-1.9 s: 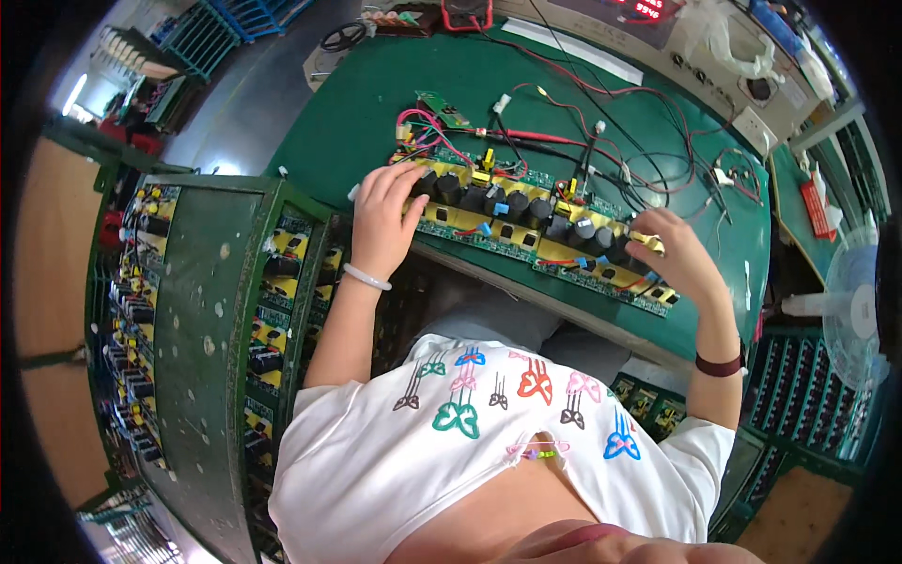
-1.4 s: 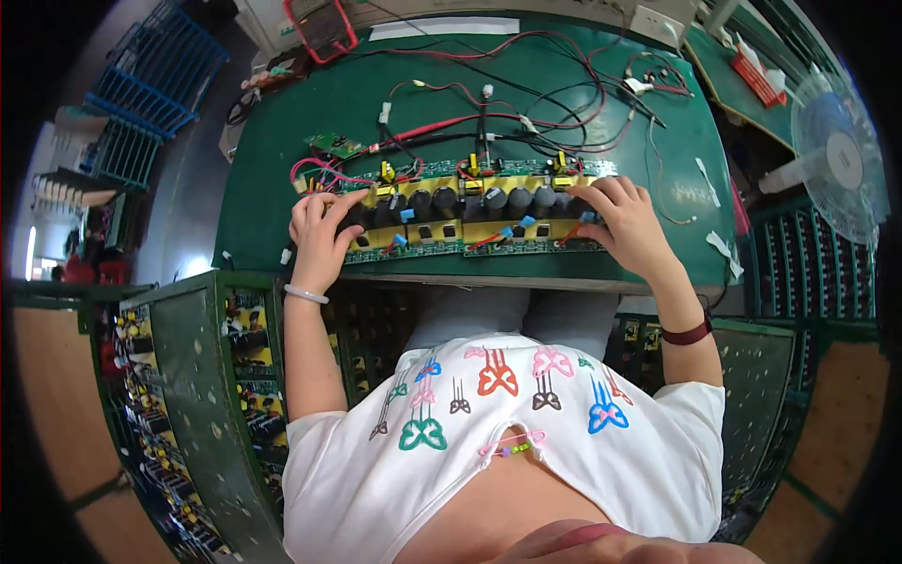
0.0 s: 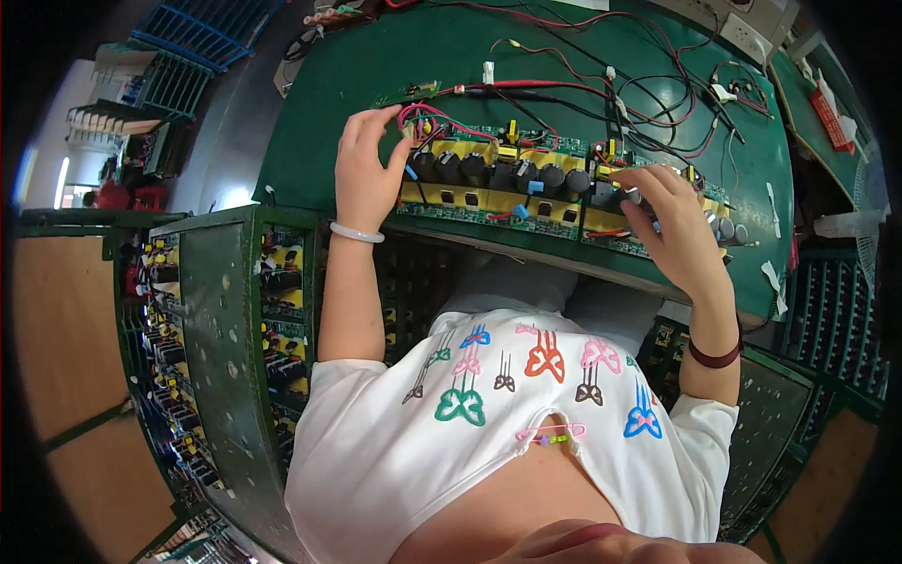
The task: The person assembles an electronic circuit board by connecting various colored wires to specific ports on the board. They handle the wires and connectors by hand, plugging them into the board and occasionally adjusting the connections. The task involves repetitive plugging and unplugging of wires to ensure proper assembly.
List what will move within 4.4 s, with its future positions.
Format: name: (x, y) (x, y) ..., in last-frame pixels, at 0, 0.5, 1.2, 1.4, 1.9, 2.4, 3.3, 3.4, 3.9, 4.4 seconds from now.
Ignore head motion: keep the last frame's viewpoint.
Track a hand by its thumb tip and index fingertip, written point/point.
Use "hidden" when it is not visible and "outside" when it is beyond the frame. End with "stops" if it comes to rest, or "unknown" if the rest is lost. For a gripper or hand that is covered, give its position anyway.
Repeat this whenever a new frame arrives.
pink wire bundle with white connectors: (419, 120) (409, 112) (396, 101) (396, 121) (385, 96) (401, 118) hidden hidden hidden hidden
white connector on red and black test wire: (488, 70) (488, 70) (488, 70) (488, 70) (488, 70) (488, 70) (488, 70) (488, 70) (493, 81) (489, 19)
left hand: (405, 136)/(398, 110) (481, 144)/(488, 124) (476, 117)/(490, 106) (407, 92)/(402, 88) (400, 66)/(403, 68) (408, 134)/(407, 134) (413, 137)/(419, 136) (416, 137)/(421, 132) (501, 63)/(494, 73) (485, 4)/(493, 21)
right hand: (631, 204)/(624, 180) (579, 188)/(570, 171) (576, 195)/(565, 179) (577, 198)/(567, 183) (576, 202)/(567, 186) (581, 203)/(570, 186) (586, 192)/(576, 178) (578, 167)/(568, 148) (524, 119)/(529, 104) (525, 121)/(534, 120)

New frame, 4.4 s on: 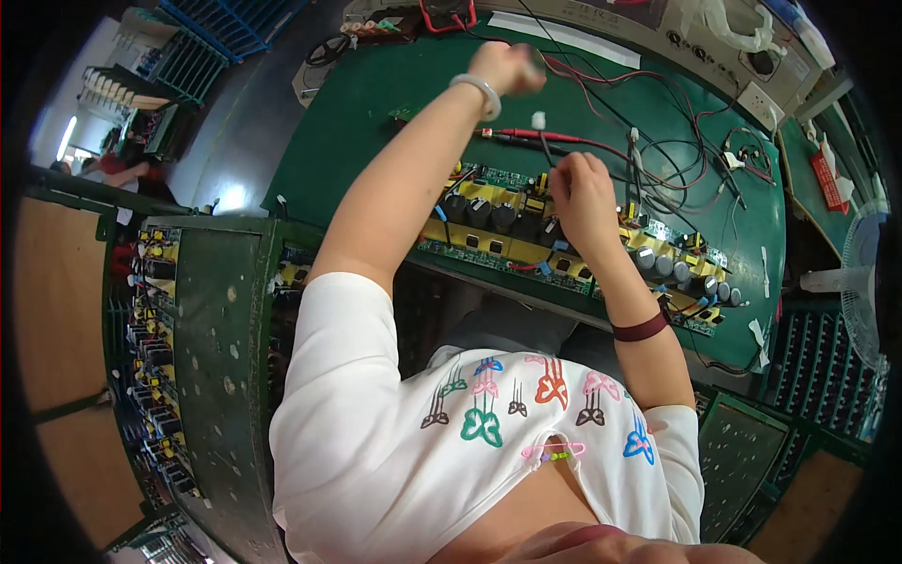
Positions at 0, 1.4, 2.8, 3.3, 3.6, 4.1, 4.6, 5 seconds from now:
white connector on red and black test wire: (533, 65) (578, 158) (562, 160) (554, 161) (531, 80) (532, 80) (584, 167) (584, 167)
left hand: (530, 48)/(534, 66) (411, 229)/(407, 207) (543, 174)/(542, 155) (538, 170)/(540, 156) (524, 93)/(509, 80) (516, 137)/(529, 94) (506, 198)/(517, 161) (468, 220)/(473, 184)
right hand: (553, 174)/(562, 173) (589, 150)/(584, 125) (575, 162)/(574, 148) (564, 166)/(564, 152) (649, 169)/(652, 147) (735, 172)/(742, 152) (720, 158)/(724, 152) (725, 171)/(734, 162)

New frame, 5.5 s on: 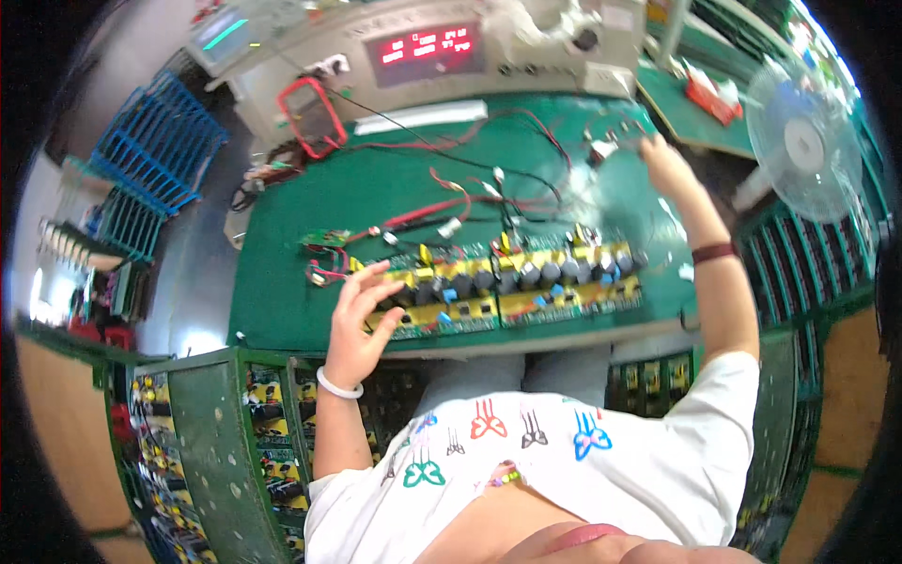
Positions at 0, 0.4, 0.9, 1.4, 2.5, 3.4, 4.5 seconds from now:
gray oscilloscope probe with yellow ground lead: (636, 133) (611, 153) (498, 223) (464, 325) (442, 352) stops
left hand: (400, 313)/(398, 286) (527, 321)/(530, 248) (445, 383)/(453, 375) (368, 355)/(363, 337) (372, 358)/(364, 350) (381, 346)/(376, 340) (385, 343)/(379, 340)
right hand: (652, 158)/(645, 149) (619, 154)/(613, 157) (539, 189)/(527, 186) (427, 335)/(428, 324) (418, 352)/(412, 341) unknown

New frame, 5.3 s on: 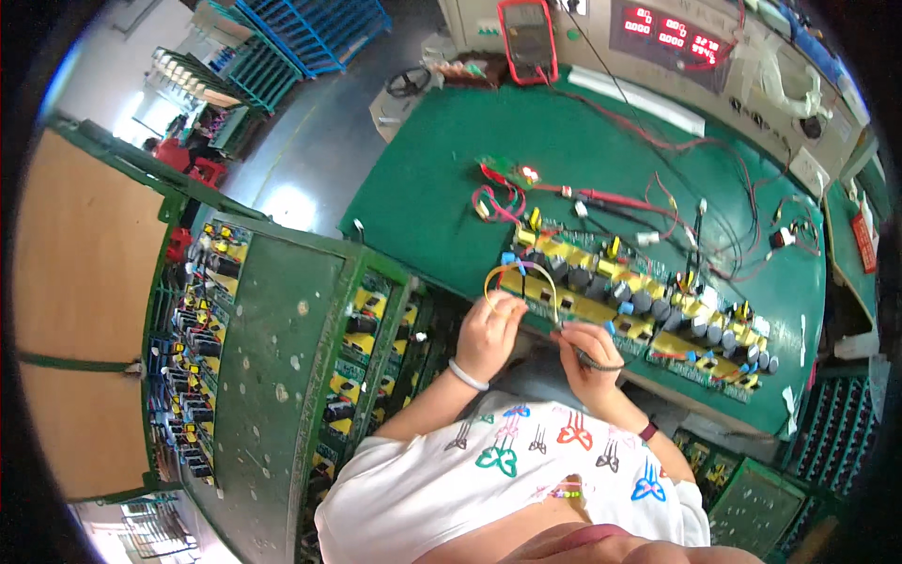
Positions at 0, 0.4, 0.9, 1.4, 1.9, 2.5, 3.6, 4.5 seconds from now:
gray oscilloscope probe with yellow ground lead: (579, 352) (590, 352) (591, 354) (589, 351) (646, 245) (631, 226) (611, 229) (611, 232)
right hand: (564, 341)/(567, 332) (577, 341)/(583, 331) (577, 343)/(580, 334) (573, 341)/(580, 331) (634, 244)/(635, 243) (609, 235)/(613, 231) (589, 234)/(596, 231) (588, 236)/(591, 232)

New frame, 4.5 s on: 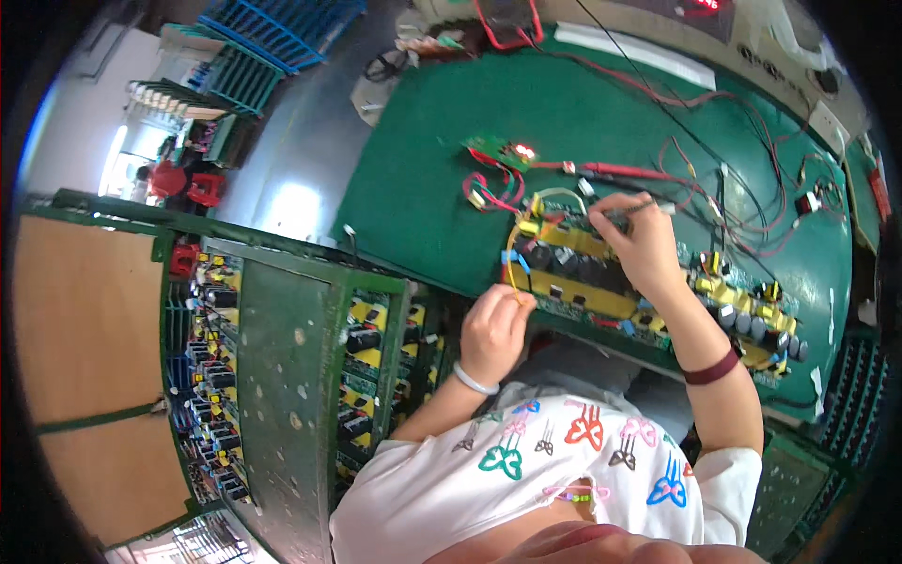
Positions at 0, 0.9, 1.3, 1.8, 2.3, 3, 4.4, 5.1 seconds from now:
green and yellow circuit board with capacitors: (592, 275) (592, 275) (592, 275) (592, 275) (592, 275) (592, 275) (589, 259) (504, 223)
green and yellow circuit board with capacitors: (738, 324) (738, 324) (738, 324) (738, 324) (738, 324) (738, 324) (732, 312) (759, 310)
gray oscilloscope probe with yellow ground lead: (623, 210) (688, 223) (857, 272) (827, 212) (802, 205) stops
left hand: (529, 304)/(523, 305) (556, 322)/(552, 319) (713, 410)/(721, 404) (704, 449)/(721, 440) (527, 317)/(535, 299) (516, 200)/(538, 183) (647, 289)/(661, 260) (383, 253)/(440, 215)
right hand: (597, 217)/(600, 212) (686, 215)/(690, 202) (838, 262)/(834, 244) (817, 211)/(820, 203) (791, 188)/(800, 171) (656, 206)/(659, 196) (779, 348)/(784, 315) (808, 353)/(801, 327)

